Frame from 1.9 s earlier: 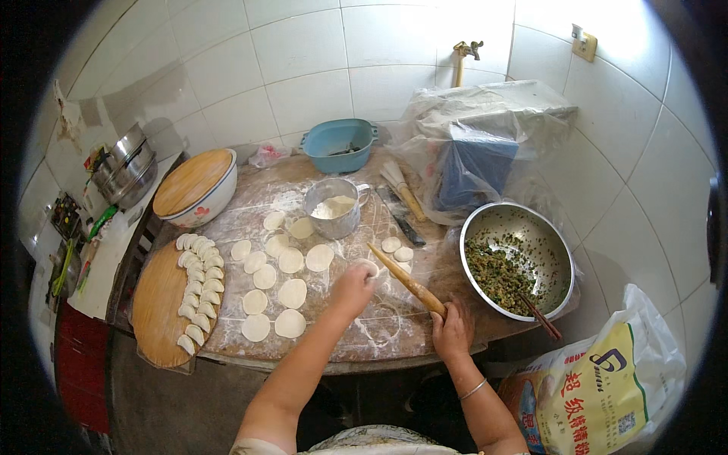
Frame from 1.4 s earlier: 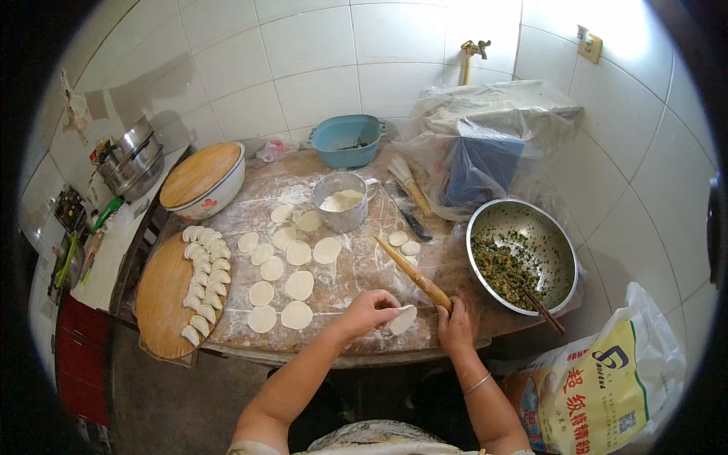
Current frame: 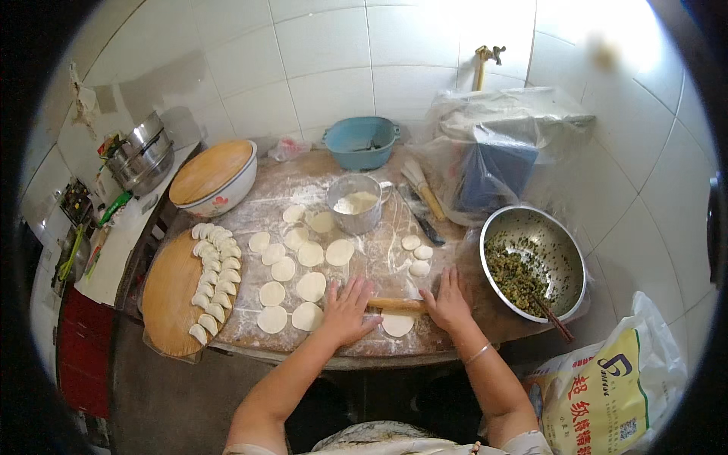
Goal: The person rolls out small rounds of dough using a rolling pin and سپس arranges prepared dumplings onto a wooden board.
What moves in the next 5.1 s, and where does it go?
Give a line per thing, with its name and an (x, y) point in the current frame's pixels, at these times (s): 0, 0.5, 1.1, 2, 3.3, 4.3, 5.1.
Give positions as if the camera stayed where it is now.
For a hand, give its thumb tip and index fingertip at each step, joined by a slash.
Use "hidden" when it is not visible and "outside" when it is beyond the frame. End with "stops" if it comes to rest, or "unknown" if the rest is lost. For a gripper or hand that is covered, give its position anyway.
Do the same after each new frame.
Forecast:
wooden rolling pin: (396, 305) (405, 289) (437, 271) (414, 293) (390, 320) (402, 311) (438, 280)
round dough wrapper: (397, 322) (397, 322) (349, 275) stops
round dough wrapper: (420, 268) (420, 268) (420, 268) (399, 330) (408, 317) stops
left hand: (378, 322)/(368, 286) (391, 294)/(377, 263) (381, 280)/(356, 253) (394, 363)/(391, 320) (377, 353)/(363, 311) (386, 323)/(386, 316) (383, 375)/(389, 340)
right hand: (424, 296)/(445, 273) (422, 300)/(434, 281) (456, 305)/(467, 297) (440, 316)/(450, 305) (417, 312)/(438, 282) (429, 335)/(439, 323) (454, 312)/(461, 307)

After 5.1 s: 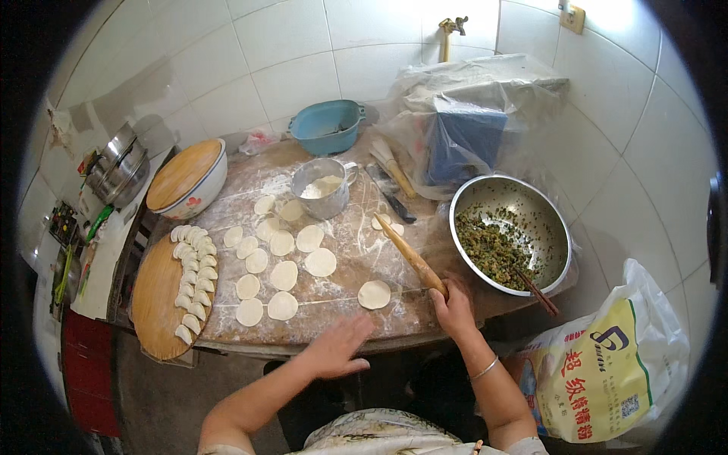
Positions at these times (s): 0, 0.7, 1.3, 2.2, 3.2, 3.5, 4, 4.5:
wooden rolling pin: (414, 258) (404, 266) (404, 266) (365, 303) (361, 290) (375, 289) (379, 285) (420, 247)
round dough wrapper: (374, 295) (352, 289) (376, 295) (367, 296) (367, 296) (367, 296) (367, 296) (364, 253)
left hand: (365, 360)/(369, 324) (343, 279)/(343, 278) (380, 299)/(381, 289) (352, 321)/(336, 286) (351, 318)/(335, 280) (359, 315)/(342, 277) (361, 305)/(343, 272) (385, 288)/(370, 256)
right hand: (433, 291)/(441, 284) (427, 297)/(438, 286) (429, 298)/(439, 289) (393, 294)/(400, 269) (392, 288)/(405, 257) (408, 289)/(423, 259) (403, 294)/(417, 262) (439, 286)/(450, 279)

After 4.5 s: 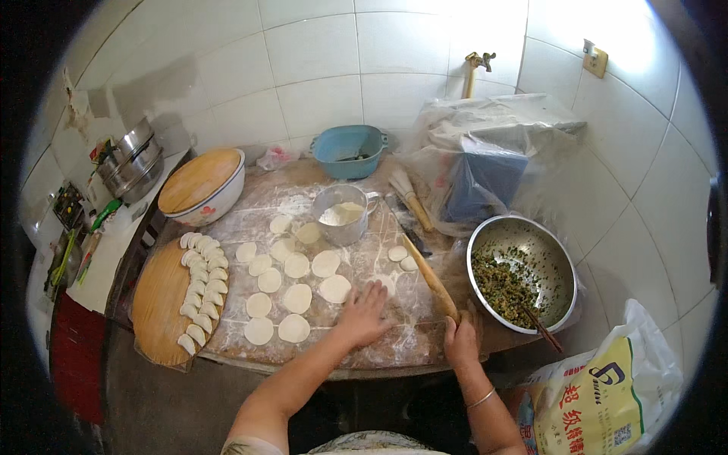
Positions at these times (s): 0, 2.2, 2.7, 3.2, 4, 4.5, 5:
wooden rolling pin: (431, 280) (368, 332) (376, 340) (379, 321) (381, 349) (385, 323) (430, 284)
round dough wrapper: (381, 286) (360, 255) stops
round dough wrapper: (397, 254) (397, 254) (397, 254) (397, 254) (397, 254) (397, 254) (387, 304)
left hand: (395, 317)/(382, 285) (357, 364)/(343, 323) (358, 366)/(347, 324) (363, 351)/(349, 310) (355, 386)/(346, 343) (367, 341)/(356, 303) (399, 339)/(391, 304)
right hand: (447, 319)/(458, 312) (397, 332)/(410, 300) (406, 332)/(427, 304) (404, 318)/(427, 291) (409, 371)/(417, 342) (414, 325)/(424, 305) (444, 319)/(454, 313)

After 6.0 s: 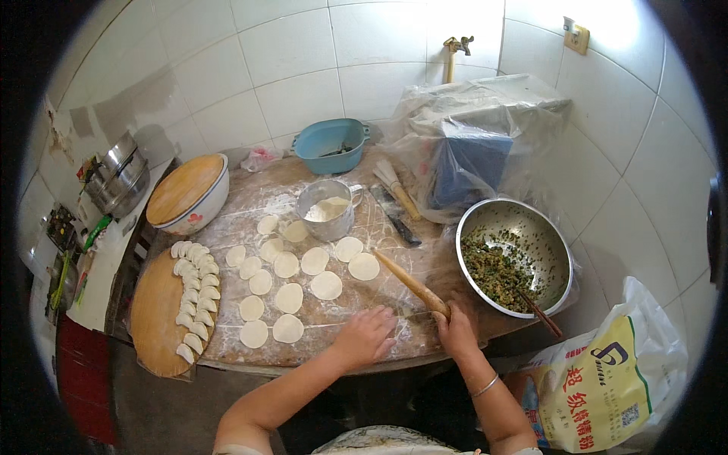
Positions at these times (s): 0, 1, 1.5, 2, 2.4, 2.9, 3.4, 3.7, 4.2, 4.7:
wooden rolling pin: (415, 286) (415, 286) (416, 284) (415, 285) (415, 285) (416, 284) (403, 294) (370, 343) (375, 329) (385, 318)
round dough wrapper: hidden (375, 318) (391, 307) (397, 311) (402, 314) (384, 310) (376, 340) (378, 332) stops
left hand: (388, 335)/(390, 315) (371, 314)/(360, 311) (388, 307)/(391, 297) (422, 328)/(411, 294) (397, 321)/(395, 302) (383, 314)/(387, 301) (384, 378)/(376, 339) (354, 366)/(335, 329) (368, 364)/(347, 325) (392, 369)/(380, 333)
right hand: (433, 316)/(443, 310) (438, 316)/(452, 306) (439, 316)/(451, 306) (438, 317)/(452, 307) (437, 317)/(450, 306) (438, 316)/(452, 305) (429, 324)/(440, 313) (405, 349)/(407, 331) (396, 338)/(403, 313) (415, 335)/(419, 320)

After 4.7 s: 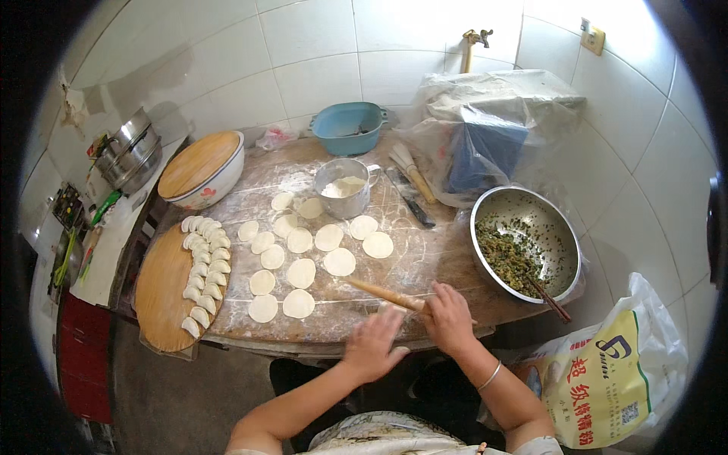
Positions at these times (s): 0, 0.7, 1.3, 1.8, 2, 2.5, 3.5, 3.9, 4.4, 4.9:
wooden rolling pin: (396, 298) (385, 295) (385, 319) (388, 327) (389, 338) (387, 320) (392, 265) (424, 225) (433, 207) (433, 207)
round dough wrapper: (389, 311) (389, 311) (389, 311) (389, 311) (389, 311) (389, 311) (392, 305) (388, 303) (352, 304) (347, 303)
left hand: (401, 350)/(391, 312) (370, 318)/(358, 278) (361, 352)/(350, 309) (357, 366)/(346, 325) (360, 370)/(350, 328) (358, 347)/(354, 308) (384, 310)/(380, 280) (394, 326)/(385, 292) (375, 313)/(360, 283) (363, 314)/(349, 286)
right hand: (425, 316)/(430, 301) (409, 292)/(428, 263) (411, 333)/(427, 298) (421, 347)/(424, 319) (424, 345)/(427, 328) (411, 333)/(420, 300) (422, 290)/(432, 278) (442, 259)/(449, 254) (420, 295)/(434, 267) (482, 267)/(455, 267)

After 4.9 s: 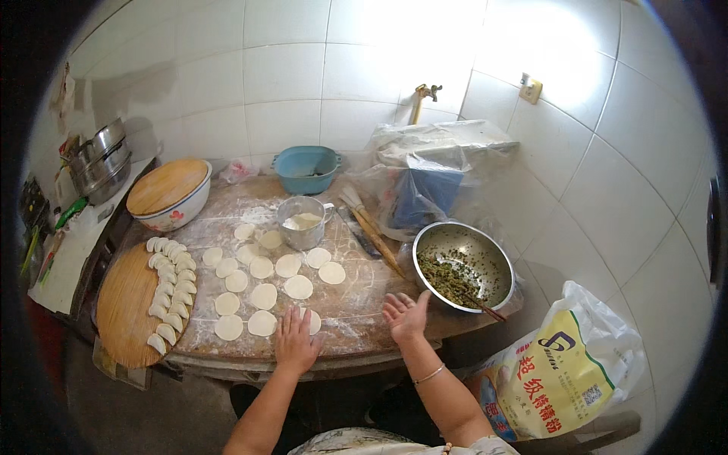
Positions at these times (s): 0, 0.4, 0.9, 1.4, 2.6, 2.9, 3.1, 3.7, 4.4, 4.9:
round dough wrapper: (307, 322) (307, 322) (307, 322) (307, 322) (272, 325) (270, 326) (267, 324) (310, 291) (304, 294) (305, 296)
round dough wrapper: (229, 328) (229, 328) (229, 328) (229, 328) (228, 306) (228, 306) (228, 304) (270, 297) (264, 302) (248, 299)
round dough wrapper: (262, 323) (262, 323) (262, 323) (262, 323) (268, 326) (267, 327) (264, 326) (307, 295) stops
left hand: (320, 335)/(306, 310) (326, 336)/(310, 311) (266, 325)/(245, 303) (226, 325)/(217, 323) (225, 303)/(221, 300) (225, 304)/(225, 304) (228, 303)/(223, 304) (267, 298)/(262, 293) (264, 305)/(259, 297) (249, 297)/(243, 286)
right hand: (424, 289)/(400, 292) (448, 291)/(435, 296) (344, 327)/(342, 316) (327, 320)/(331, 314) (283, 319)/(291, 310) (283, 318)/(287, 313) (280, 320)/(283, 312) (319, 285)/(323, 279) (309, 289)/(315, 276) (326, 313)/(330, 294)

